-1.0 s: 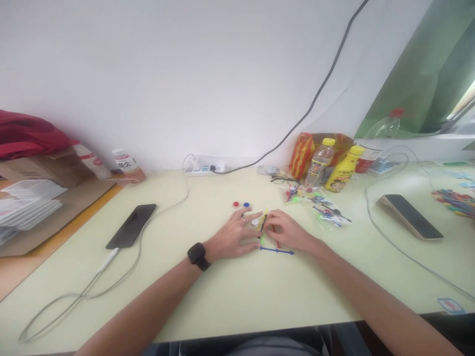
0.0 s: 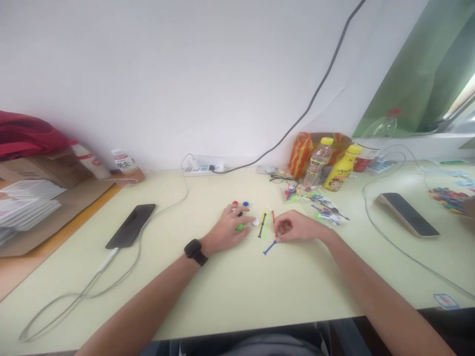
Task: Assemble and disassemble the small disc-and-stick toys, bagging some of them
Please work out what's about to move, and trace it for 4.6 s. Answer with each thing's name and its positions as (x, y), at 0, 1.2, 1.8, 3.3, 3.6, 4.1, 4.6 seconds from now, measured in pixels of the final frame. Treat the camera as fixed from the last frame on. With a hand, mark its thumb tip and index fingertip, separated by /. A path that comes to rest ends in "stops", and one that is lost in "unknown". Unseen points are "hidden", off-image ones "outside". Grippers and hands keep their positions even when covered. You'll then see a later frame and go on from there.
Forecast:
green stick: (266, 230) (266, 230) (264, 231) (274, 241) stops
white stick: hidden hidden hidden (262, 237) (258, 246) (261, 240) (261, 240)
white disc: (255, 222) (253, 226) (255, 229) (259, 240) (258, 242) (259, 237) (260, 237)
left hand: (248, 229)/(256, 222) (253, 229)/(255, 226) (256, 233)/(258, 228) (258, 237)/(259, 221) (257, 238)/(262, 238) (253, 237)/(257, 236) (257, 243)/(264, 239)
right hand: (278, 244)/(278, 239) (275, 221)/(280, 224) (269, 229)/(278, 221) (267, 230)/(265, 230) (261, 239)/(262, 239) (267, 237)/(265, 239) (269, 237)/(265, 241)

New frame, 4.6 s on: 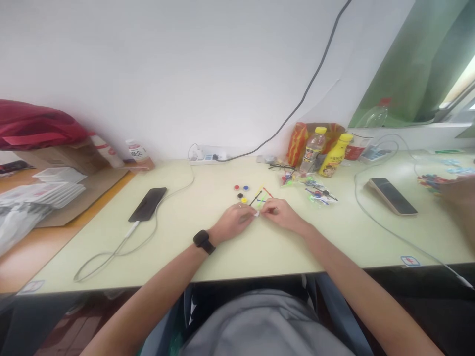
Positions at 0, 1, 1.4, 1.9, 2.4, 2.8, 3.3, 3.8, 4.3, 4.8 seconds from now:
red stick: (268, 193) (268, 193) (270, 195) (273, 191) (275, 189) (280, 195) (279, 193) (276, 190) stops
green stick: (262, 198) (262, 198) (262, 198) (262, 198) (262, 198) (262, 198) (272, 193) (248, 205) stops
green disc: (241, 206) (241, 206) (240, 204) (239, 202) (237, 196) (235, 194) (244, 199) (252, 206) stops
left hand: (254, 218)/(260, 216) (242, 199)/(241, 205) (237, 206)/(242, 203) (237, 204)/(240, 202) (239, 197)/(236, 194) (237, 196)/(237, 191) (246, 204)/(246, 196) (255, 214)/(255, 203) (255, 213)/(255, 205) (256, 213)/(256, 207)
right hand: (264, 214)/(261, 218) (276, 191)/(287, 211) (275, 195)/(273, 197) (275, 202)/(267, 198) (274, 200)/(270, 201) (277, 193)/(274, 193) (275, 192)/(275, 195) (259, 207)/(255, 204) (260, 209)/(256, 206) (259, 211)/(255, 209)

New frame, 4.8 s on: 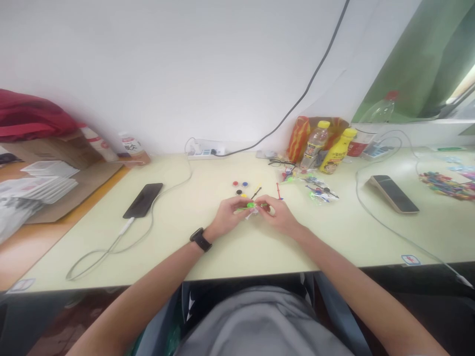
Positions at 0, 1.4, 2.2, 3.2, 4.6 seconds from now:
green stick: (250, 207) (252, 210) (250, 206) (226, 185) (222, 193)
green disc: (251, 206) (251, 208) (249, 206) (226, 185) (222, 192)
left hand: (255, 210)/(255, 204) (251, 208)/(250, 202) (248, 203)/(247, 199) (224, 184)/(224, 182) (226, 192)/(223, 188)
right hand: (258, 208)/(254, 206) (264, 201)/(264, 198) (264, 199)/(262, 193) (272, 197)/(269, 196) (272, 189)/(267, 187)

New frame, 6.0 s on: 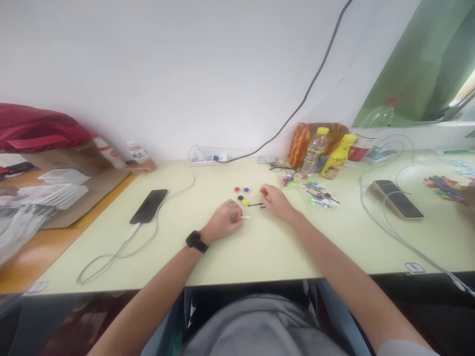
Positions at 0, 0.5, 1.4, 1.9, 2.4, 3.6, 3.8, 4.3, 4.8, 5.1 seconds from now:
yellow stick: hidden (254, 199) (256, 213) (255, 216) (254, 218) stops
white stick: (244, 218) (230, 207) (226, 208) stops
white disc: (238, 218) (229, 208) (228, 208) (227, 208) (227, 208) (227, 208) hidden hidden hidden hidden
yellow disc: (245, 202) (245, 202) (251, 221) stops
left hand: (240, 220)/(237, 223) (232, 210)/(238, 204) (253, 226)/(254, 216) (258, 224)/(259, 213) (257, 223)/(258, 220) (253, 225)/(255, 225) (249, 218)/(251, 213) (230, 201)/(230, 199) stops
right hand: (265, 197)/(261, 196) (258, 202)/(252, 202) (267, 214)/(261, 216) (259, 219)/(254, 219) (258, 220)/(256, 225) (262, 221)/(254, 227) (259, 216)/(256, 213) (267, 199)/(275, 219) (268, 208)/(261, 204) (272, 204)/(270, 206)

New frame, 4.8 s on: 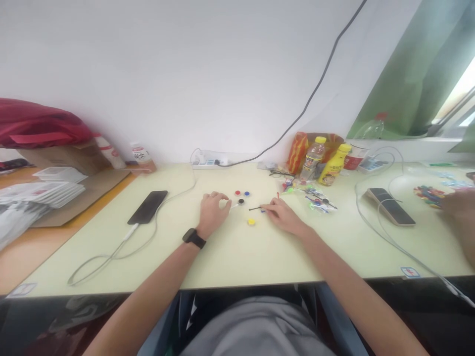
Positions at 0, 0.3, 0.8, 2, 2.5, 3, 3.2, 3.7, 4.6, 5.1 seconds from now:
blue stick: (263, 212) (263, 212) (263, 212) (268, 204) (263, 205) (256, 197) (255, 197) (255, 200) (254, 213) (253, 214)
black stick: (258, 209) (265, 209) (269, 205) (274, 200) stops
yellow stick: (252, 222) (252, 222) (252, 222) (252, 222) (258, 227) (244, 216) (244, 217) (231, 210) hidden hidden
yellow disc: (252, 222) (252, 222) (252, 222) (252, 222) (256, 227) (241, 216) (241, 216) (227, 210) hidden hidden
blue disc: (246, 193) (246, 193) (246, 193) (246, 193) (246, 193) (246, 193) (246, 193) (246, 197) (252, 216) (253, 216)
left hand: (230, 201)/(229, 203) (230, 202)/(229, 202) (229, 203)/(229, 202) (253, 227)/(254, 209) (258, 234)/(261, 225) (248, 220)/(253, 215) (247, 218)/(253, 212) (236, 209)/(233, 209) (247, 215)/(250, 216) (245, 217)/(249, 218)
right hand: (268, 211)/(261, 208) (272, 208)/(270, 210) (277, 206)/(275, 206) (276, 208)/(271, 207) (274, 208)/(269, 210) (260, 210)/(253, 200) (258, 210)/(252, 199) (260, 209)/(256, 205) (260, 214)/(257, 217) (260, 216)/(255, 219)

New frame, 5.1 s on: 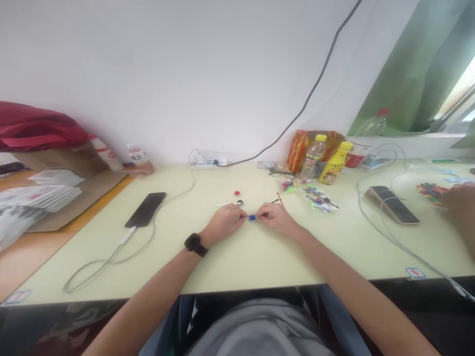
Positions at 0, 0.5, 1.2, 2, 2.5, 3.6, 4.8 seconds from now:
blue stick: (252, 216) (252, 216) (252, 216) (252, 216) (267, 236) hidden (240, 216)
black stick: (273, 202) (273, 202) (273, 202) (273, 202) (273, 202) (261, 209) (253, 198)
blue disc: (252, 218) (252, 218) (252, 217) (252, 217) (265, 235) hidden (234, 214)
left hand: (245, 218)/(248, 220) (245, 220)/(250, 222) (246, 214)/(250, 210) (243, 209)/(247, 206) (242, 208)/(246, 205) (229, 208)/(238, 197) (246, 208)/(244, 204)
right hand: (260, 217)/(255, 220) (261, 218)/(254, 222) (258, 215)/(254, 210) (264, 227)/(266, 226) (268, 241)/(265, 233) (268, 210)/(268, 213) (262, 204)/(259, 201)

